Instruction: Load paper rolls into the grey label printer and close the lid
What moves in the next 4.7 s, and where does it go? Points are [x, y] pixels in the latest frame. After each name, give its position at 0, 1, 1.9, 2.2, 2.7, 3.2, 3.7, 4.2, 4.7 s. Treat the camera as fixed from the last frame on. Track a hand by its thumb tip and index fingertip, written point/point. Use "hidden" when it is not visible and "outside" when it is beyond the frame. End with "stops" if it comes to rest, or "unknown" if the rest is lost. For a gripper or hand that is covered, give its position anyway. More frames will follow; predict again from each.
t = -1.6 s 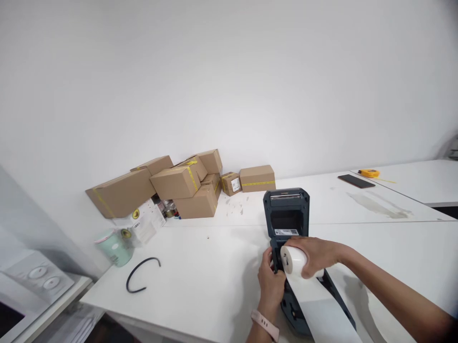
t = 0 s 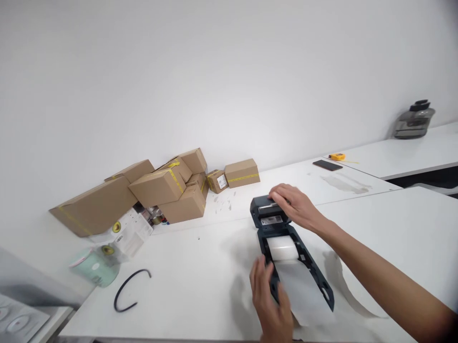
grey label printer: [282, 248] [289, 260] [293, 259] [294, 262] [292, 259] [292, 261] [292, 262] [294, 248] [282, 240]
left hand: [279, 284]/[274, 265] [274, 280]/[259, 265] [290, 320]/[291, 332] [308, 307]/[316, 327] [287, 311]/[301, 340] [270, 283]/[264, 266] [271, 284]/[263, 269] [250, 236]/[246, 228] [270, 248]/[262, 237]
right hand: [274, 194]/[270, 201] [325, 313]/[303, 287] [329, 305]/[307, 280] [327, 306]/[307, 280] [304, 286]/[293, 267] [320, 290]/[308, 262] [330, 286]/[315, 259] [300, 225]/[292, 202] [279, 181]/[278, 170]

